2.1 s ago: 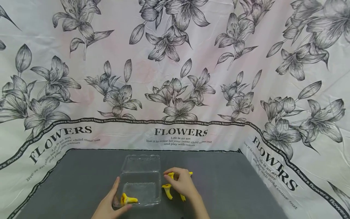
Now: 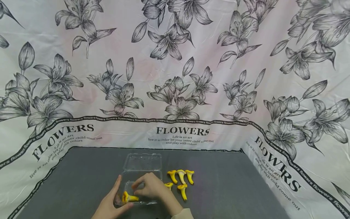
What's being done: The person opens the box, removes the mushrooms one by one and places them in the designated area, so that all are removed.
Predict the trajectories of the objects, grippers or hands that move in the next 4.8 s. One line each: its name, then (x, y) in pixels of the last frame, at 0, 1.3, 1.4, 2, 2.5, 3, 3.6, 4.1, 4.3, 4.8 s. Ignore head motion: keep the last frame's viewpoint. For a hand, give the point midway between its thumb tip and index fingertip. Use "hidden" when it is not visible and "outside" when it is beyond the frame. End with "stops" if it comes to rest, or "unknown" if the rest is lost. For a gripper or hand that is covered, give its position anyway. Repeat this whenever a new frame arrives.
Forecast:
yellow chanterelle mushroom: (129, 198) (130, 199) (130, 199) (132, 198) (133, 195) (137, 185) (147, 180) (172, 177) (181, 177) (193, 182)
right hand: (136, 191) (131, 193) (132, 193) (134, 191) (136, 189) (143, 178) (154, 174) (177, 171) (186, 172) (200, 177)

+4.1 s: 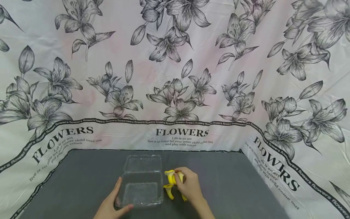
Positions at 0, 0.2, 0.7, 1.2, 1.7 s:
yellow chanterelle mushroom: (172, 178) (181, 178) (193, 183) (194, 190) (193, 192)
right hand: (176, 172) (185, 173) (200, 178) (199, 186) (199, 188)

